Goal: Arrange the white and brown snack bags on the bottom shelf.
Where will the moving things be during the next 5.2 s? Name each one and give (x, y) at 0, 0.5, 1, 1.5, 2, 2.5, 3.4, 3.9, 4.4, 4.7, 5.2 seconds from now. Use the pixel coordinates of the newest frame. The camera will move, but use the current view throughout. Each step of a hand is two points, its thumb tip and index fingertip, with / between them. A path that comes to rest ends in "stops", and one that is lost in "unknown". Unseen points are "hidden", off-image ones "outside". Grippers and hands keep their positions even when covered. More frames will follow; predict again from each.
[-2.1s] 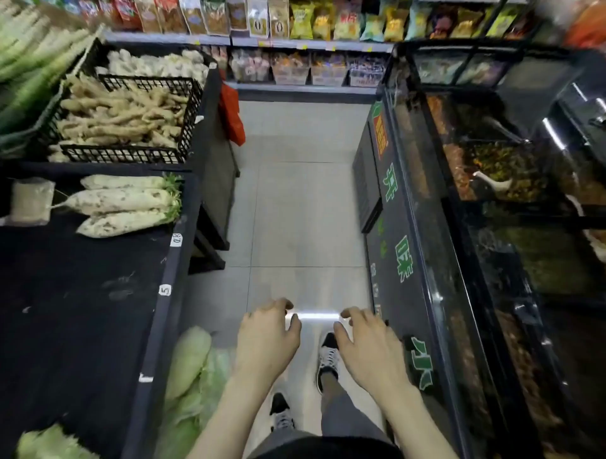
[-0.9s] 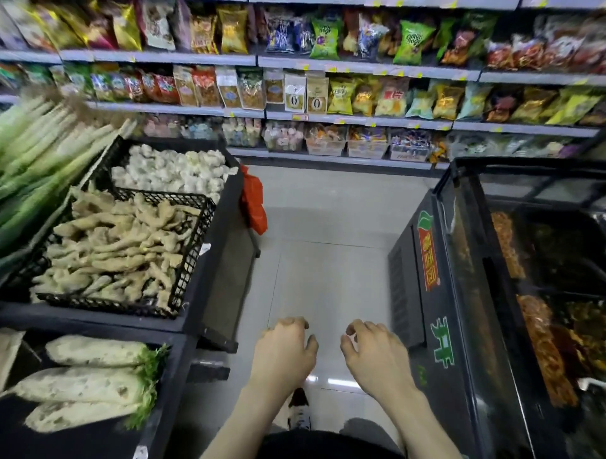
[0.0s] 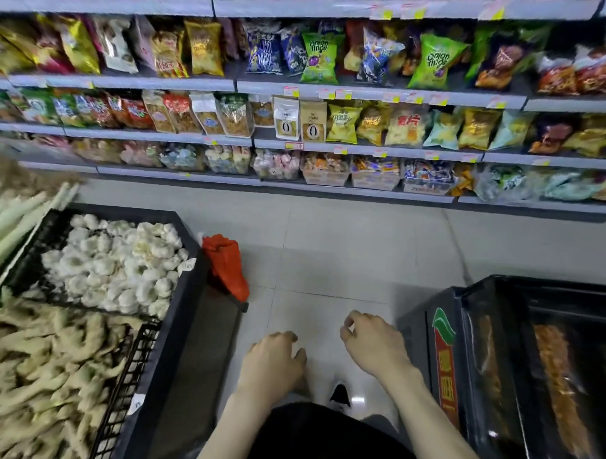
white millet crisp pouch: (286, 118) (286, 118) (286, 118) (286, 118) (286, 118) (286, 118) (287, 119) (273, 115) (256, 128) (265, 123) (308, 120)
brown millet crisp pouch: (313, 121) (313, 121) (313, 121) (313, 121) (313, 121) (313, 121) (312, 120) (309, 120) (282, 120) stops
left hand: (302, 346)/(296, 335) (276, 221)/(273, 223) (286, 158)/(284, 164) (289, 129)/(287, 134) (275, 116)/(275, 122) (277, 121)/(276, 126) (280, 119)/(279, 121) (264, 123)/(265, 124) (248, 138)/(248, 141) (257, 134)/(258, 133) (295, 128)/(295, 130)
right hand: (346, 324)/(347, 323) (312, 217)/(315, 221) (310, 168)/(313, 173) (309, 119)/(313, 125) (293, 113)/(297, 118) (301, 120)/(303, 122) (319, 124)/(322, 127) (319, 128)/(320, 127) (292, 128)/(294, 127) (292, 127)/(295, 127) (312, 134)/(314, 132)

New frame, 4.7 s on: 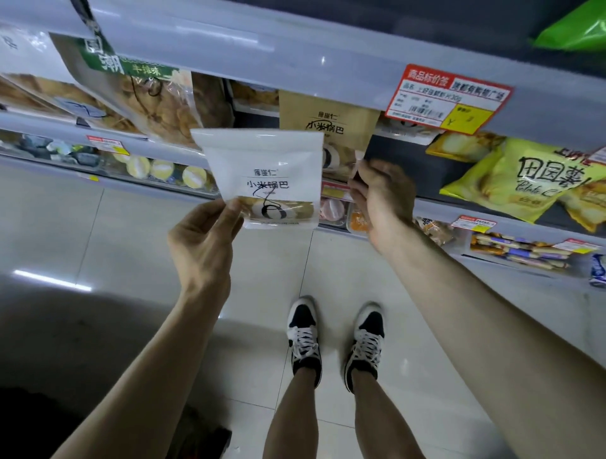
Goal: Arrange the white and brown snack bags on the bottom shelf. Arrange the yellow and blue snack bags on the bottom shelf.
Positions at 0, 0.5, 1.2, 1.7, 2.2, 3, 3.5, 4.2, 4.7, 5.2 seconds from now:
white millet crisp pouch: (265, 180) (429, 177) (419, 158) (416, 158) (419, 159) (408, 162) stops
lime-yellow potato chip bag: (530, 178) (530, 178) (530, 178) (530, 178) (530, 178) (530, 178) (537, 169) (485, 236) (460, 248) (567, 214)
golden potato chip bag: (587, 203) (587, 203) (587, 203) (587, 203) (587, 203) (587, 203) outside outside (513, 164) (515, 172)
left hand: (237, 204)/(238, 205) (373, 190)/(370, 192) (368, 168)/(372, 162) (363, 173)/(374, 175) (365, 187)/(373, 161) (515, 228)/(489, 182) (570, 191)/(509, 159) (529, 267)/(480, 245) (501, 276)/(455, 252) outside/(573, 231)
right hand: (356, 162)/(364, 161) (431, 224)/(438, 214) (431, 190)/(449, 180) (421, 199)/(443, 185) (427, 211)/(441, 180) (587, 254)/(584, 234) outside (580, 213)/outside (514, 201)/(538, 163) outside

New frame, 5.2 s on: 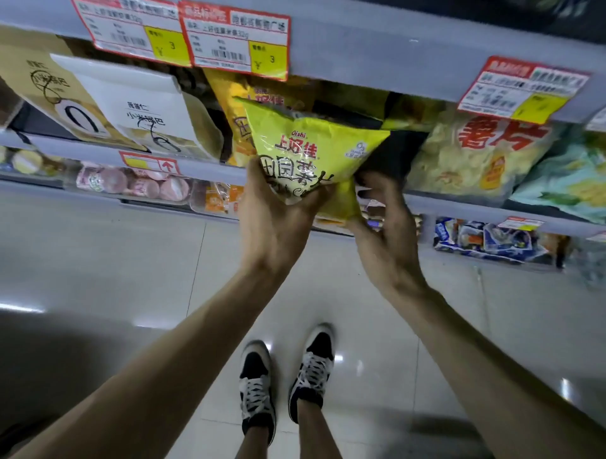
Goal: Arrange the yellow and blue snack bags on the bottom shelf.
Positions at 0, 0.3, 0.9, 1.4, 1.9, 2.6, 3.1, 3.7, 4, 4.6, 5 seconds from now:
lime-yellow potato chip bag: (305, 156) (362, 144) (354, 136) (345, 154) stops
left hand: (327, 189)/(285, 167) (384, 178)/(340, 141) (344, 183)/(319, 137) (328, 224)/(320, 200) (455, 287)/(449, 250) outside outside outside outside outside outside
right hand: (346, 214)/(357, 181) (361, 196)/(406, 155) (356, 174)/(385, 146) (379, 210)/(399, 179) (543, 288)/(550, 260) outside outside outside outside outside outside

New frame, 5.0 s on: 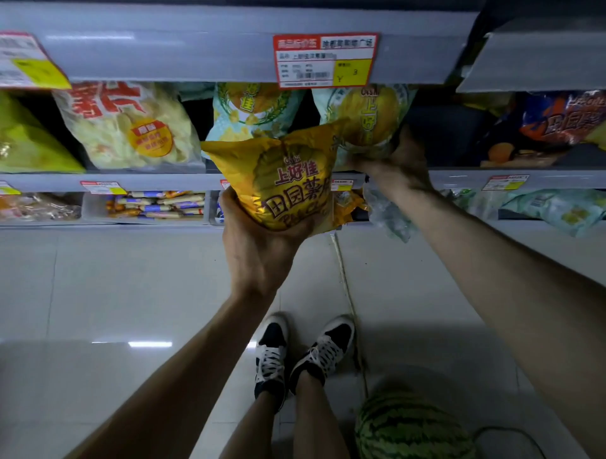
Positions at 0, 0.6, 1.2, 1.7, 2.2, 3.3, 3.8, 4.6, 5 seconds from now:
golden potato chip bag: (282, 180) (341, 193) (459, 140) (440, 138) (435, 136) stops
light blue snack bag: (365, 118) (333, 137) stops
navy flame-print chip bag: (549, 125) (549, 125) (549, 125) (549, 125) (549, 125) (541, 127) (557, 137) (504, 193) (490, 196)
golden potato chip bag: outside outside outside outside outside outside outside outside (522, 137)
left hand: (321, 214)/(252, 189) (368, 238)/(308, 188) (477, 168)/(416, 123) (450, 139)/(427, 118) (427, 174)/(401, 127) outside/(529, 118) outside/(559, 119) (535, 227)/(500, 180) (525, 230)/(485, 184)
right hand: (338, 157)/(372, 127) (397, 215)/(398, 197) (472, 178)/(473, 158) (459, 162)/(488, 121) (473, 175)/(490, 133) outside outside outside (534, 169)/(535, 136)

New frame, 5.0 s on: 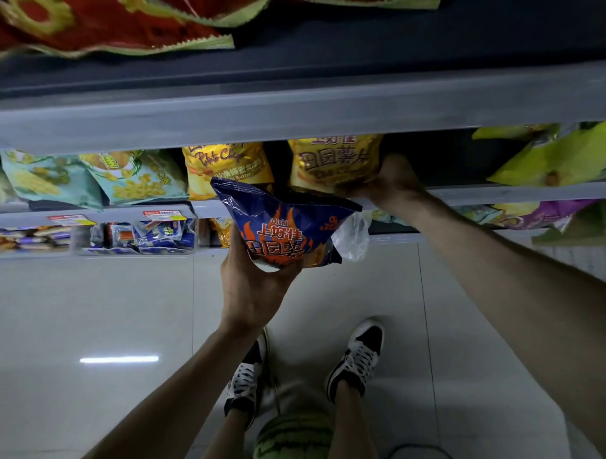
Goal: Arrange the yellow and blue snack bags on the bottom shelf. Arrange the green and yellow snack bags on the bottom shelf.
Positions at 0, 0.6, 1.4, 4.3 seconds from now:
navy flame-print chip bag: (282, 225) (387, 199) (439, 151) (442, 156)
golden potato chip bag: (334, 161) (309, 163) stops
lime-yellow potato chip bag: (554, 156) (554, 156) (554, 156) (515, 226)
navy flame-print chip bag: outside outside outside (588, 147)
left hand: (305, 261)/(259, 216) (415, 236)/(352, 192) (456, 179)/(397, 141) (510, 262)/(456, 237)
right hand: (334, 194)/(348, 159) (453, 227)/(448, 219) (438, 206)/(460, 171) (533, 192)/(569, 150)

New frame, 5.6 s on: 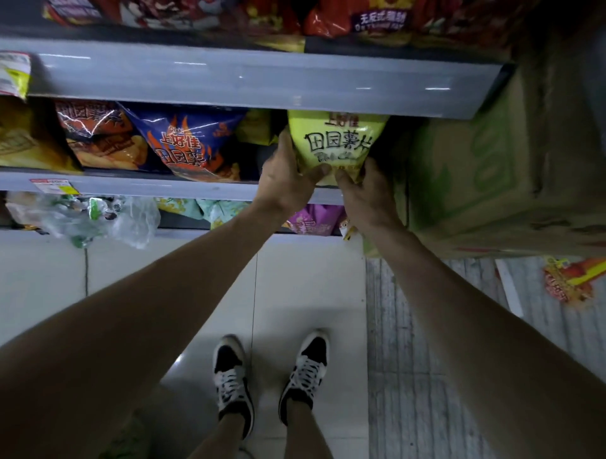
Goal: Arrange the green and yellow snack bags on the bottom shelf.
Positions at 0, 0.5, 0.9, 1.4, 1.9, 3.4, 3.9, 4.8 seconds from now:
lime-yellow potato chip bag: (336, 144) (322, 163) stops
left hand: (323, 167)/(299, 142) (302, 244)/(289, 211) (240, 264)/(241, 187) unknown
right hand: (337, 172)/(351, 158) (344, 217)/(349, 213) (351, 297)/(371, 279) unknown

